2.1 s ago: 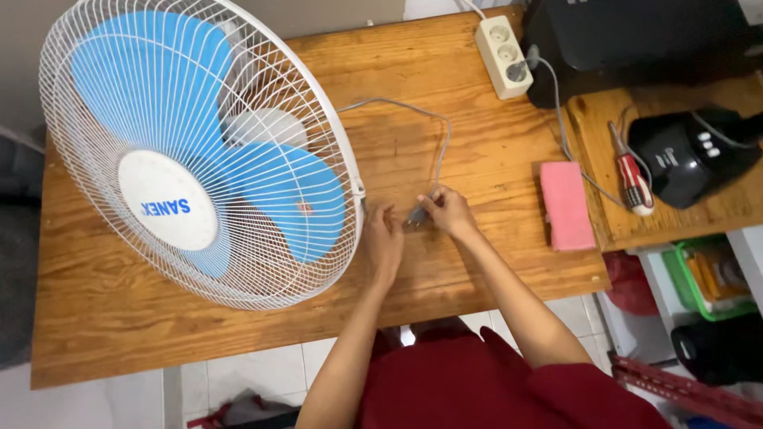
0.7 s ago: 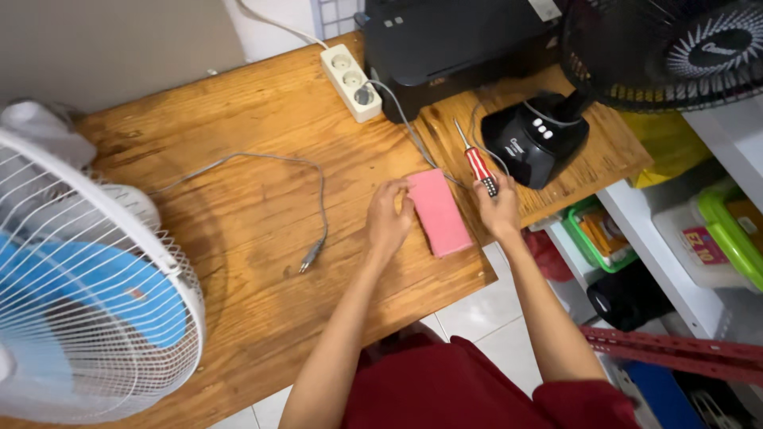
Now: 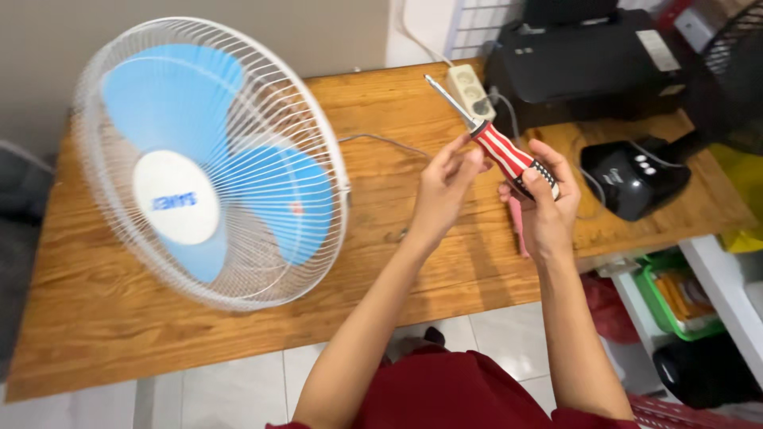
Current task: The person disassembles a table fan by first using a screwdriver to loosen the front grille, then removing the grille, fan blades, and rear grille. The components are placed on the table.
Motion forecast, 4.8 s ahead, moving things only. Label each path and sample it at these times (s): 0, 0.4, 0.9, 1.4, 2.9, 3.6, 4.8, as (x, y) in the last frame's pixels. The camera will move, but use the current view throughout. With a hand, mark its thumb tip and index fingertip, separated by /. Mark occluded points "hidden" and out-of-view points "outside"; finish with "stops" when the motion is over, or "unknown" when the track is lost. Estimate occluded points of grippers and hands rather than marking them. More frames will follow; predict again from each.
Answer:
screwdriver with stars-and-stripes handle: (500, 148) (439, 151) (429, 118) (374, 104) (327, 105) (325, 107) (315, 109)
left hand: (475, 156)/(474, 134) (426, 158)/(436, 152) (317, 152)/(325, 133) (269, 70)/(262, 44) (259, 65)/(263, 58) (269, 68)/(265, 57) (274, 73)/(274, 64)
right hand: (529, 171)/(532, 147) (487, 166)/(472, 154) (455, 76)/(463, 56) (390, 56)/(411, 23) (325, 57)/(336, 24) (317, 55)/(333, 27) (297, 50)/(317, 31)

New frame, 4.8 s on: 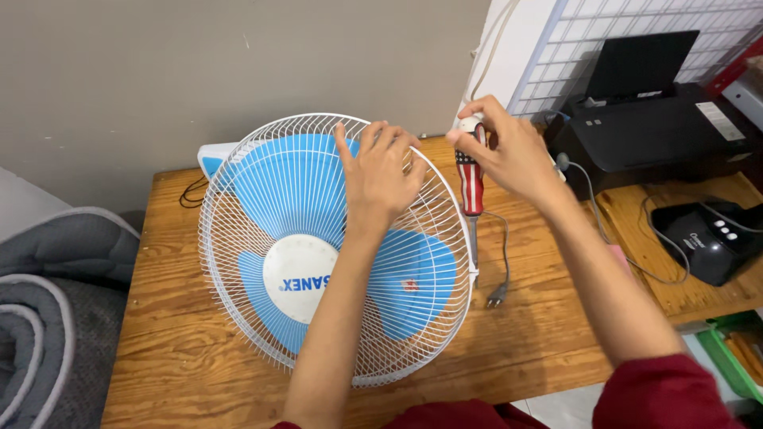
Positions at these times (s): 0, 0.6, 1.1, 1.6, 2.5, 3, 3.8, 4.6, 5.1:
right hand: (451, 137)/(466, 117) (474, 147)/(453, 145) (452, 143)/(459, 135) (446, 137)/(447, 140) (451, 137)/(446, 133) (473, 134)/(449, 121) (461, 145)/(450, 134) (456, 144)/(460, 131) (471, 128)/(459, 124)

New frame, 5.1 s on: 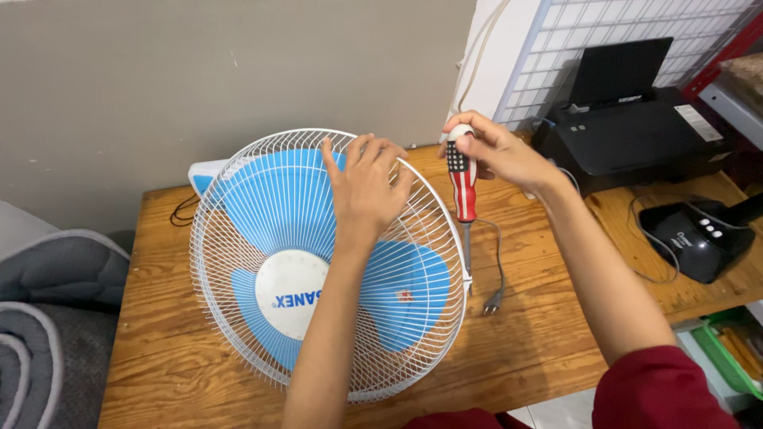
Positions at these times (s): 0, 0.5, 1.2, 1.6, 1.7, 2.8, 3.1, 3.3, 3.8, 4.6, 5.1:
right hand: (457, 139)/(446, 136) (462, 148)/(442, 131) (449, 154)/(438, 139) (458, 146)/(444, 134) (442, 153)/(435, 139) (448, 151)/(436, 137) (459, 141)/(438, 131) (435, 157)/(435, 136) (463, 146)/(443, 124) (475, 137)/(453, 120) (440, 155)/(438, 137)

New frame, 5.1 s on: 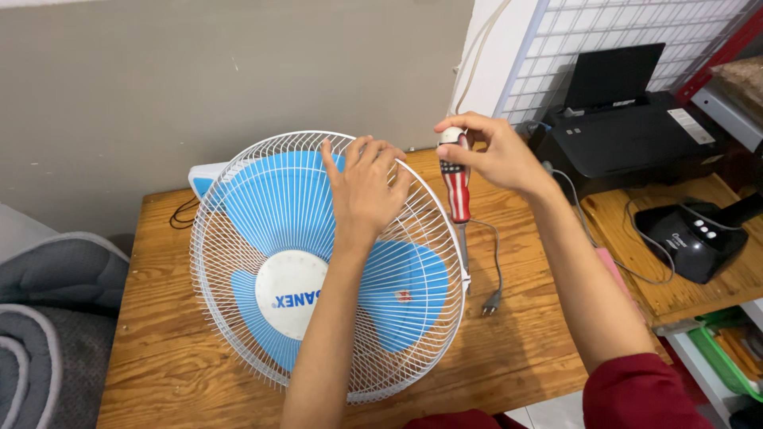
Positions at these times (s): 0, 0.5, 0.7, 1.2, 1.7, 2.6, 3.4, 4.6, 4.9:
right hand: (437, 154)/(435, 136) (439, 149)/(433, 130) (434, 158)/(434, 136) (451, 142)/(437, 132) (447, 144)/(436, 132) (460, 144)/(443, 123) (468, 136)/(449, 129) (435, 150)/(433, 132) (465, 140)/(446, 127)

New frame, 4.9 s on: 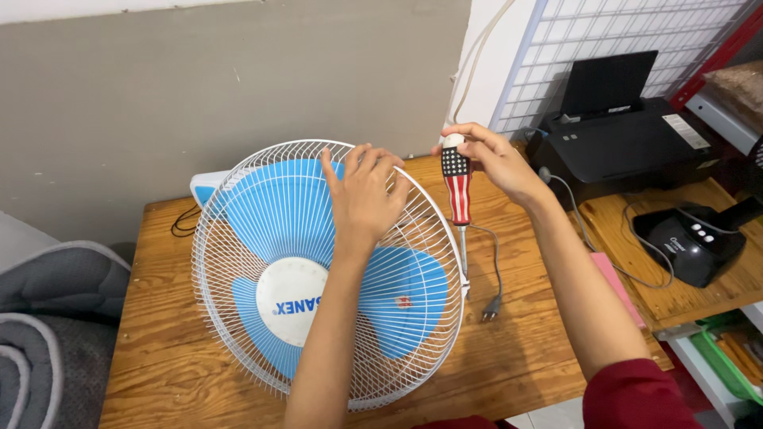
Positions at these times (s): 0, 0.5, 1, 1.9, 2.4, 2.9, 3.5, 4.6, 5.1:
right hand: (461, 147)/(442, 134) (429, 162)/(433, 140) (436, 150)/(433, 142) (437, 148)/(429, 140) (458, 146)/(439, 134) (425, 163)/(431, 146) (435, 160)/(435, 143) (429, 157)/(439, 141) (444, 144)/(434, 141)

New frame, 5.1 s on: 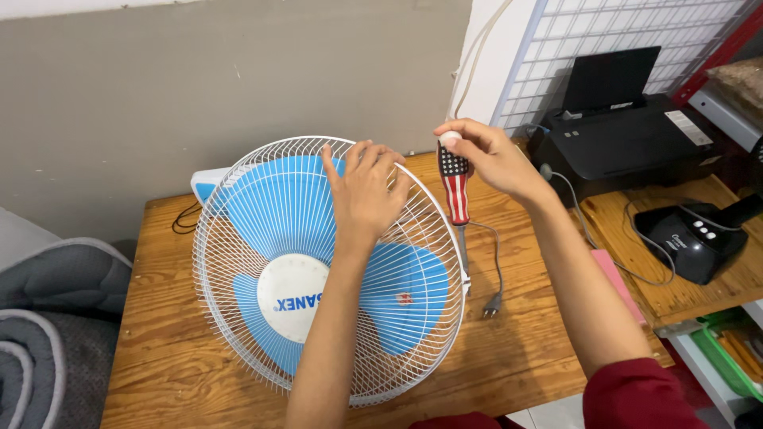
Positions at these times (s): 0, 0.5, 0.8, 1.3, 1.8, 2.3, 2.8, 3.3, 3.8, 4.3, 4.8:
right hand: (445, 141)/(435, 138) (457, 144)/(440, 131) (427, 162)/(433, 140) (464, 149)/(444, 129) (438, 160)/(438, 137) (432, 159)/(441, 138) (459, 153)/(449, 133) (431, 160)/(443, 139) (451, 148)/(445, 140) (465, 143)/(445, 133) (437, 161)/(441, 141)

